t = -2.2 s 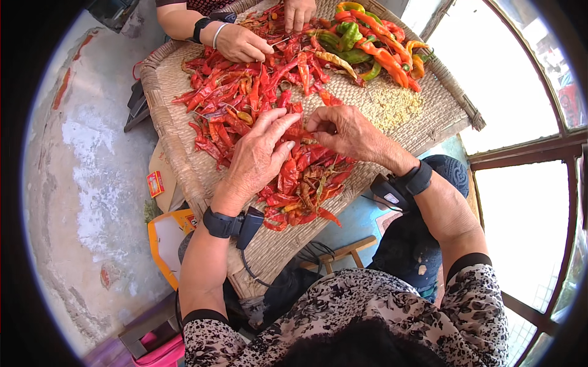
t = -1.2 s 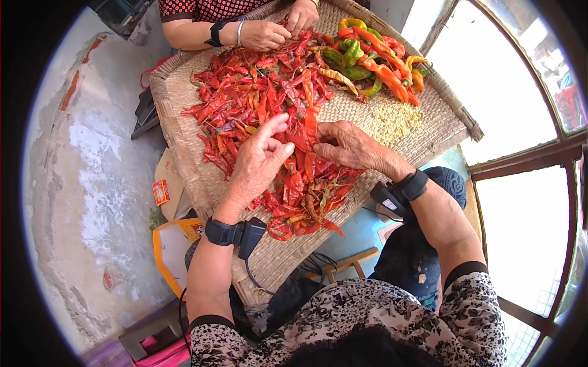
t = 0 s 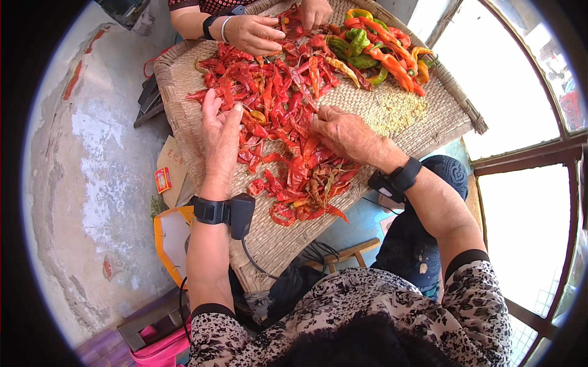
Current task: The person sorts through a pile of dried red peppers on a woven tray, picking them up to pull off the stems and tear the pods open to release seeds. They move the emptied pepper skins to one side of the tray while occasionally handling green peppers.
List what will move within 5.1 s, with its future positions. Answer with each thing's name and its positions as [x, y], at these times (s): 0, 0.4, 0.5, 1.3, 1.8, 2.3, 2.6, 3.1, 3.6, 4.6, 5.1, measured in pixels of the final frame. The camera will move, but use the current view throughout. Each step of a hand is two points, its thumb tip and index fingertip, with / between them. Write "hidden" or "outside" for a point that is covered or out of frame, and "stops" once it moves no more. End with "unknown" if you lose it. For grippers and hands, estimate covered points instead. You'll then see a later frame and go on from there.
dried orange-red pepper: [311, 142] [298, 135] [300, 118] hidden hidden hidden hidden hidden hidden hidden hidden
small dried red pepper: hidden hidden hidden hidden [341, 124] [301, 132] hidden hidden hidden hidden hidden
broad dried red pepper: hidden hidden hidden hidden hidden [331, 100] [334, 94] [318, 111] [316, 140] hidden hidden
long dried crimson pepper: hidden hidden hidden hidden hidden hidden hidden hidden hidden [333, 154] [321, 135]
left hand: [239, 101]/[217, 88] [304, 137]/[300, 127] [277, 118]/[274, 107] [285, 137]/[286, 126] [271, 121]/[271, 134] [302, 138]/[299, 124] [228, 100]/[222, 92] [299, 134]/[298, 113] [299, 142]/[294, 138] [310, 145]/[307, 130] [268, 113]/[269, 101]
right hand: [324, 134]/[315, 125] [316, 138]/[313, 127] [314, 126]/[308, 111] [340, 127]/[342, 121] [343, 120]/[345, 123] [308, 133]/[303, 130] [341, 99]/[341, 83] [328, 131]/[323, 127] [321, 123]/[317, 115] [314, 126]/[310, 133] [325, 140]/[321, 119]

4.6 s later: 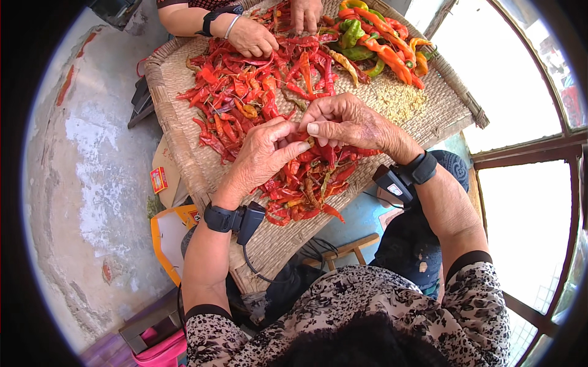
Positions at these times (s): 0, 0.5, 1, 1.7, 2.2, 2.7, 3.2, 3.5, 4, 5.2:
long dried crimson pepper: [327, 151] [316, 130] [292, 120] hidden hidden hidden hidden hidden hidden hidden
dried red pepper: hidden hidden hidden hidden hidden [291, 125] [283, 113] hidden hidden hidden
dried dark red pepper: hidden hidden hidden hidden hidden hidden hidden [322, 98] [326, 118] [229, 81]
left hand: [304, 142]/[301, 126] [260, 110]/[260, 97] [260, 103]/[262, 101] [281, 134]/[283, 125] [282, 119]/[274, 91] [223, 95]/[226, 94] [266, 122]/[264, 118] [277, 126]/[268, 112] [236, 98]/[225, 84] [246, 103]/[239, 100]
right hand: [306, 123]/[304, 129] [320, 136]/[316, 114] [312, 111]/[313, 100] [342, 114]/[332, 97] [322, 129]/[320, 118] [315, 120]/[314, 114] [333, 116]/[333, 107] [327, 107]/[330, 103] [321, 98]/[328, 108] [310, 104]/[312, 104]

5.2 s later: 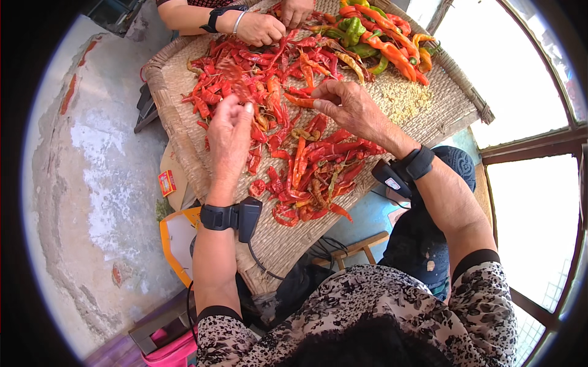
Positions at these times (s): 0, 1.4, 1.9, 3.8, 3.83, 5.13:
slender orange-red pepper: [300, 101] [300, 101] [324, 77] hidden hidden hidden
left hand: [255, 104]/[248, 101] [276, 126]/[274, 114] [273, 122]/[265, 120] [336, 99]/[331, 75] [335, 100]/[330, 77] [323, 89]/[311, 66]
right hand: [318, 104]/[321, 103] [333, 117]/[331, 106] [332, 99]/[334, 92] [411, 57]/[405, 67] [409, 58]/[403, 68] [373, 57]/[369, 59]

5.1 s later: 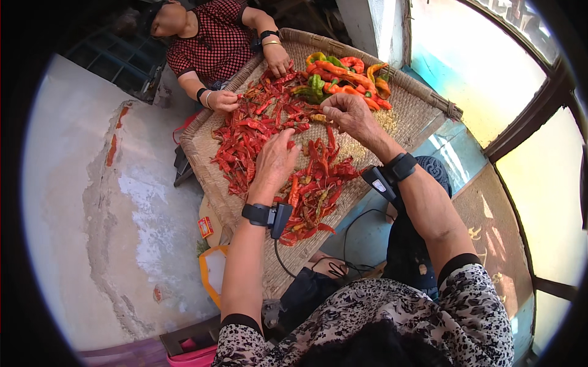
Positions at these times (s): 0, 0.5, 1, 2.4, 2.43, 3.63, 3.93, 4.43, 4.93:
tapered dried orange pepper: hidden hidden hidden [322, 123] [322, 122] [310, 133] [264, 118] hidden hidden
left hand: [300, 143]/[290, 127] [311, 153]/[302, 142] [305, 157]/[291, 140] [292, 144]/[288, 135] [292, 145]/[288, 137] [282, 121]/[283, 124] [275, 129]/[271, 128] [301, 141]/[300, 132] [270, 127]/[261, 118]
right hand: [326, 107]/[325, 110] [317, 115]/[319, 115] [296, 153]/[309, 152] [335, 94]/[334, 109] [335, 94]/[335, 108] [316, 110]/[320, 118] [319, 109]/[319, 107] [321, 114]/[321, 114] [321, 113]/[321, 117]

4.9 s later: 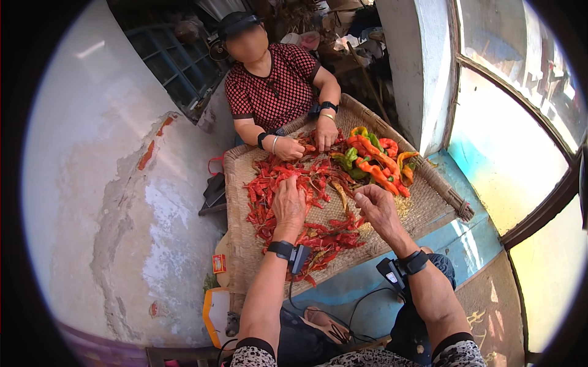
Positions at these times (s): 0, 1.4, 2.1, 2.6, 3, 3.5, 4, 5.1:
curved red and yellow pepper: hidden [362, 229] [362, 229] [362, 229] [362, 229] [362, 229] [362, 229] [348, 201]
left hand: [305, 191]/[299, 180] [335, 220]/[330, 216] [297, 195]/[292, 188] [306, 211]/[304, 204] [348, 217]/[342, 208] [323, 197]/[316, 191] [344, 220]/[337, 210] [346, 197]/[340, 191]
right hand: [357, 192]/[356, 196] [350, 188]/[350, 190] [351, 191]/[352, 193] [351, 193]/[351, 193] [353, 190]/[353, 191] [359, 187]/[359, 189] [360, 183]/[360, 185] [351, 205]/[356, 202]

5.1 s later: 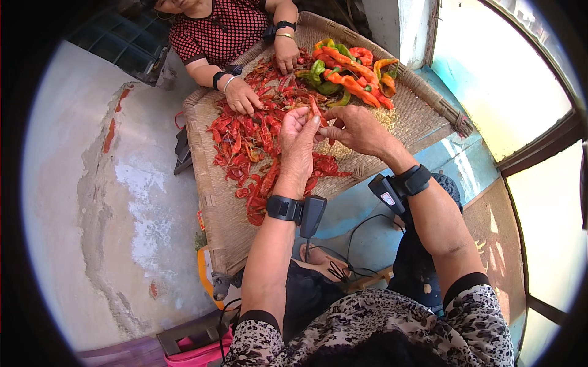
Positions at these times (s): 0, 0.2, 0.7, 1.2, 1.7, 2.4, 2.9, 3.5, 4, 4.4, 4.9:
thin dried red pepper: hidden [332, 142] [310, 125] [311, 112] [312, 110] [310, 120] hidden hidden hidden hidden hidden
left hand: [317, 114]/[309, 108] [310, 122]/[308, 119] [282, 150]/[275, 147] [267, 115]/[259, 111] [320, 130]/[310, 134] [312, 130]/[318, 130] [307, 133]/[305, 121] [262, 119]/[250, 105] [294, 147]/[296, 144] [297, 146]/[295, 145] [309, 154]/[301, 142]
right hand: [323, 122]/[329, 118] [325, 135]/[329, 133] [323, 133]/[327, 128] [325, 124]/[328, 119] [324, 120]/[327, 114] [315, 126]/[318, 121] [318, 121]/[320, 116] [322, 117]/[324, 110] [319, 120]/[321, 114] stops

